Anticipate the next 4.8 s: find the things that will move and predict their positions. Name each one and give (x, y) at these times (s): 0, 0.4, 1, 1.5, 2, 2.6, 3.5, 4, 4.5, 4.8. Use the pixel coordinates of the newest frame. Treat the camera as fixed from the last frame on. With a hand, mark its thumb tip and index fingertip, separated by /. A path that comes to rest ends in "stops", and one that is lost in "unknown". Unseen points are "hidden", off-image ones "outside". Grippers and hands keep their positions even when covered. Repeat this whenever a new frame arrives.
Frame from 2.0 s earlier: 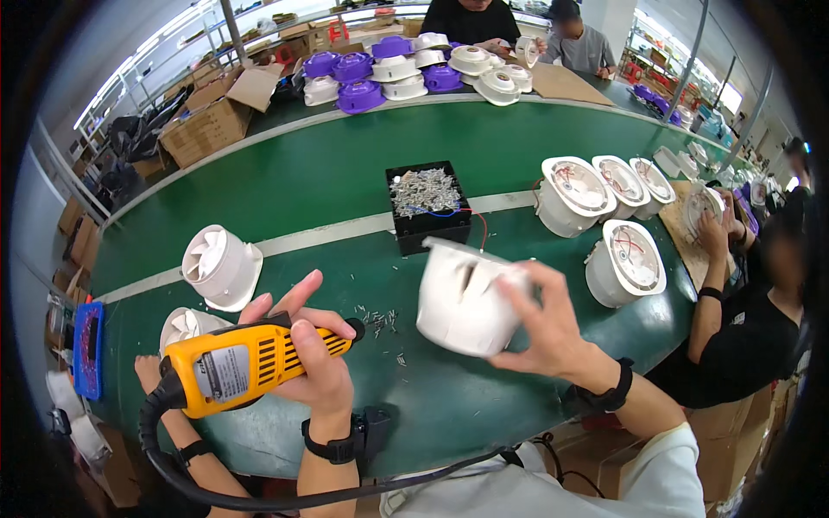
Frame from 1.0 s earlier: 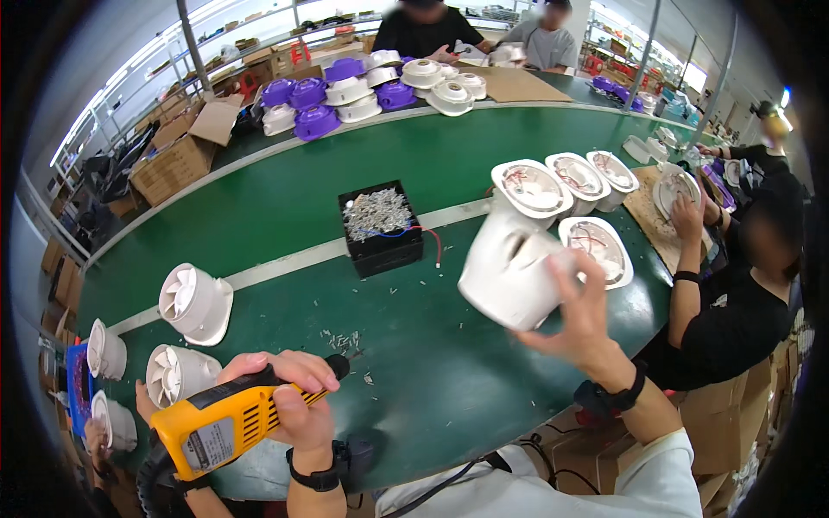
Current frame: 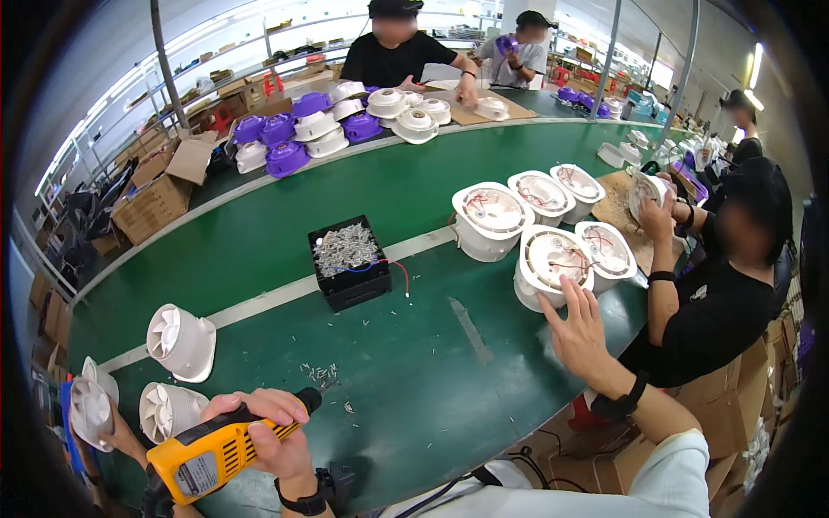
yellow electric screwdriver: (220, 451) (207, 469) (195, 462) (189, 468) (195, 476) (168, 468) (196, 435) hidden hidden hidden
white fan housing: (172, 412) (172, 412) (172, 412) (172, 412) (172, 412) (172, 412) (173, 403) (213, 397) (219, 390) (236, 393)
left hand: (252, 427)/(227, 394) (233, 442)/(204, 406) (218, 440)/(193, 408) (199, 451)/(176, 409) (170, 489)/(160, 446) (205, 439)/(179, 417) (247, 438)/(234, 406) (265, 450)/(256, 408) (283, 496)/(279, 445) outside/(283, 491)
right hand: (560, 327)/(547, 294) (416, 385)/(429, 332) (429, 332)/(416, 298) (425, 416)/(402, 361) (410, 470)/(379, 412) (298, 347)/(291, 329) (186, 429)/(179, 400) (234, 435)/(202, 409) (224, 428)/(219, 406) (236, 425)/(229, 401)

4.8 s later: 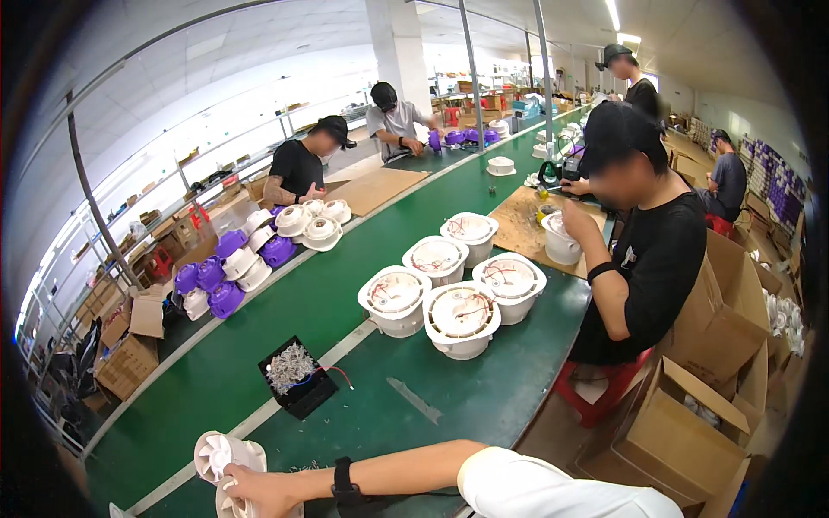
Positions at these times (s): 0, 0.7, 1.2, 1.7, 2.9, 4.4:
yellow electric screwdriver: hidden (207, 505) (219, 506) (265, 506) (284, 464) (287, 428)
white fan housing: (242, 497) (377, 456) (367, 453) (361, 447) (357, 432) (365, 443)
left hand: outside (234, 509)/(235, 487) outside/(212, 467) outside/(284, 479) (288, 475)/(284, 439) (323, 436)/(318, 423)
right hand: outside/(243, 509) (397, 486)/(387, 456) (398, 484)/(357, 416) (394, 476)/(352, 407) (370, 465)/(344, 402) (358, 429)/(336, 410)

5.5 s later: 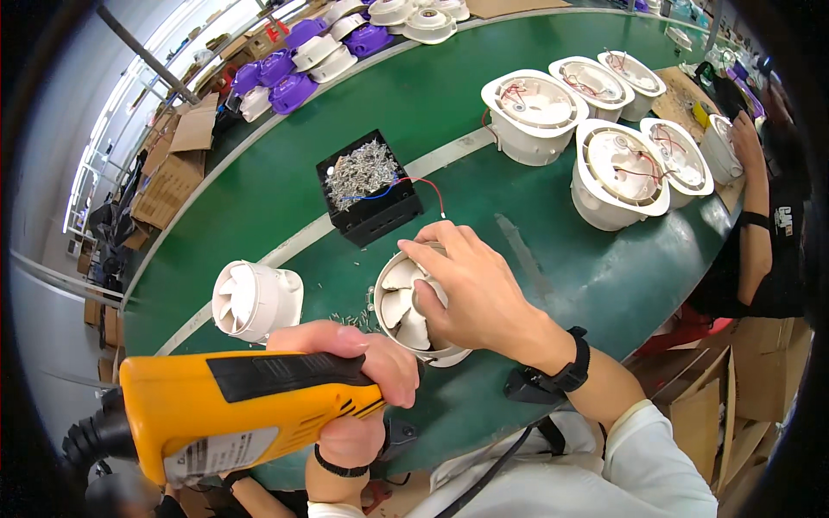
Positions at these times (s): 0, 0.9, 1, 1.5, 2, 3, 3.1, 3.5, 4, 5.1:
yellow electric screwdriver: (256, 408) (214, 402) (204, 406) (205, 372) (197, 350) (289, 288) (272, 288) (225, 280) (201, 313) (220, 314)
white fan housing: (422, 307) (423, 305) (418, 298) (412, 311) (414, 309) (421, 314) (422, 315) (424, 301) (406, 323) (413, 319)
left hand: (328, 449)/(340, 327) (268, 412)/(259, 307) (258, 416)/(248, 307) (249, 402)/(279, 300) (288, 380)/(300, 289) (346, 330)/(323, 289) (333, 334)/(310, 290) (283, 335)/(264, 283) (275, 358)/(268, 284) (286, 341)/(295, 284)
right hand: (427, 287)/(415, 247) (417, 309)/(417, 245) (408, 334)/(404, 253) (417, 350)/(389, 257) (424, 346)/(388, 266) (425, 345)/(387, 275) (425, 347)/(388, 275) (439, 345)/(390, 269) (434, 352)/(375, 280) (439, 351)/(383, 292)

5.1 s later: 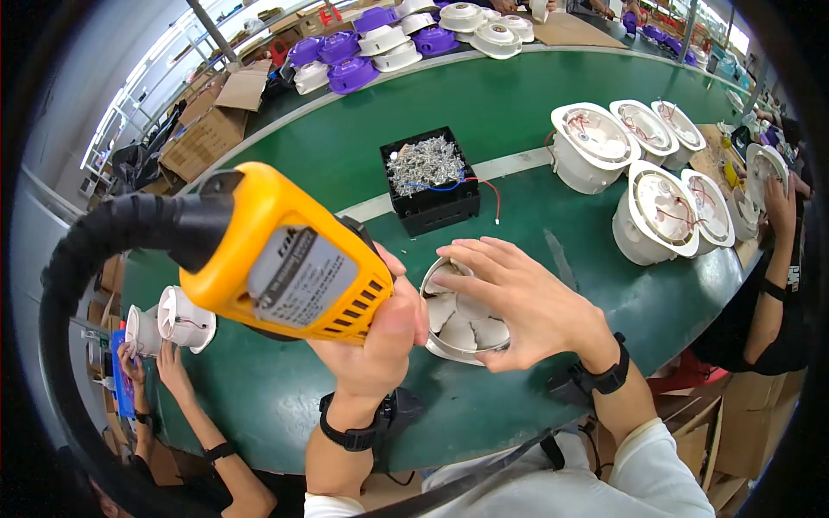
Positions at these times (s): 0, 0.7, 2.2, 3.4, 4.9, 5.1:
yellow electric screwdriver: (295, 262) (277, 253) (303, 231) (254, 244) (398, 192) (442, 227)
white fan housing: (469, 311) (471, 296) hidden (478, 299) (491, 285) (485, 289)
left hand: (387, 302)/(382, 248) (355, 285)/(336, 236) (391, 264)/(376, 222) (317, 263)/(312, 218) (414, 248)/(382, 210) (436, 276)/(417, 236)
right hand: (485, 347)/(447, 279) (462, 345)/(473, 246) unknown

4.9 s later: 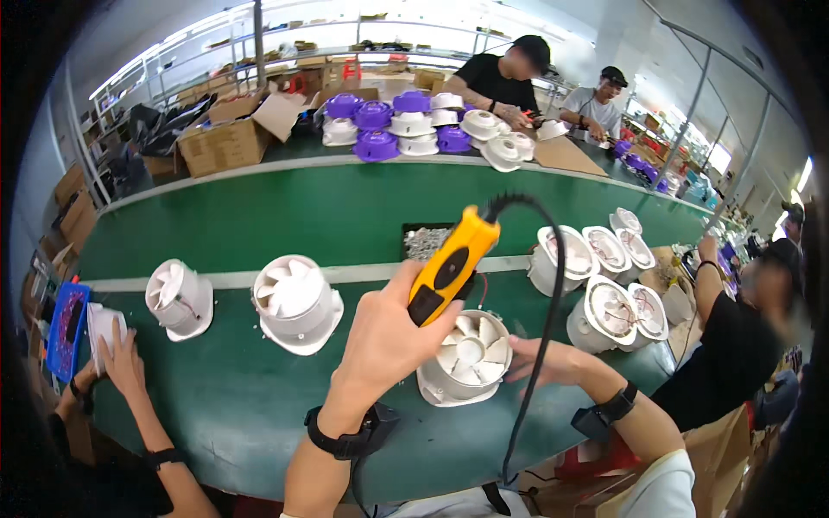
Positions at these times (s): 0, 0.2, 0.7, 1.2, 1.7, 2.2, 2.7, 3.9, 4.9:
yellow electric screwdriver: (451, 265) (454, 299) (454, 302) (450, 297) (371, 267) (318, 383) (298, 390) (433, 330) (471, 383)
white fan housing: (464, 356) (460, 358) (469, 352) (476, 337) (535, 325) (542, 307) stops
white fan housing: (297, 303) (297, 303) (297, 303) (297, 303) (297, 303) (297, 303) (298, 288) (523, 371) (498, 361)
left hand: (455, 306)/(433, 275) (444, 334)/(430, 302) (449, 338)/(437, 311) (452, 331)/(440, 305) (410, 295)/(394, 255) (388, 413)/(400, 375) (357, 420)/(363, 371) (494, 371)/(452, 306) (496, 427)/(477, 362)
right hand: (511, 337)/(501, 359) (502, 359)/(493, 380) (506, 354)/(492, 369) (514, 334)/(513, 326) (534, 377)/(529, 342) (450, 351)/(444, 312) (298, 323)/(292, 303) (497, 371)/(501, 335) (478, 364)/(476, 331)

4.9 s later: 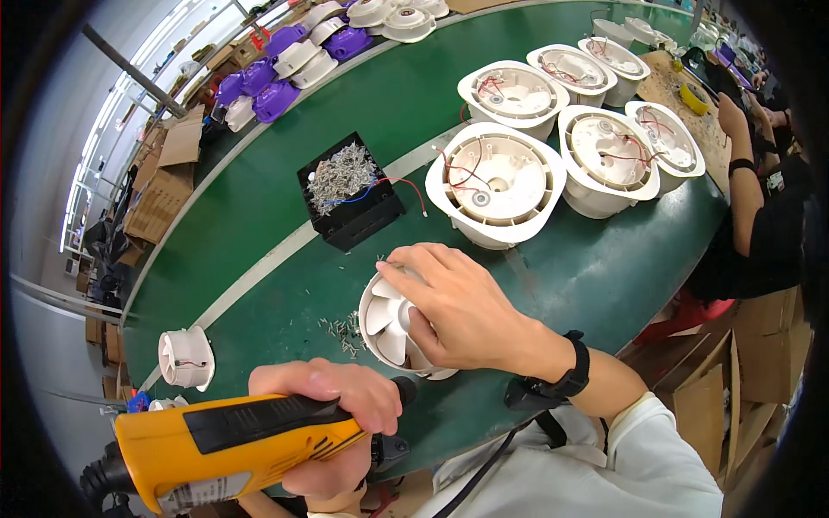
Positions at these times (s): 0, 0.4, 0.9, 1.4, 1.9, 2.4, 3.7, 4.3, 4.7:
yellow electric screwdriver: (246, 443) (253, 439) (194, 435) (191, 399) (193, 345) (183, 356) (241, 301) (198, 340) (169, 374)
white fan housing: (407, 322) (406, 326) (397, 332) (368, 349) (346, 358) (353, 350) (351, 358) (354, 361) (364, 352)
left hand: (277, 503)/(313, 375) (322, 478)/(336, 374) (253, 453)/(246, 348) (253, 397)/(232, 326) (252, 376)/(253, 301) (242, 374)/(257, 299) (286, 316)/(281, 278) (245, 350)/(255, 295) (207, 385)/(211, 309)
right hand: (419, 310)/(396, 270) (418, 313)/(394, 271) (413, 306)/(397, 260) (412, 335)/(396, 261) (415, 357)/(387, 276) (414, 359)/(388, 281) (414, 359)/(384, 287) (417, 356)/(385, 285) (427, 357)/(417, 269)

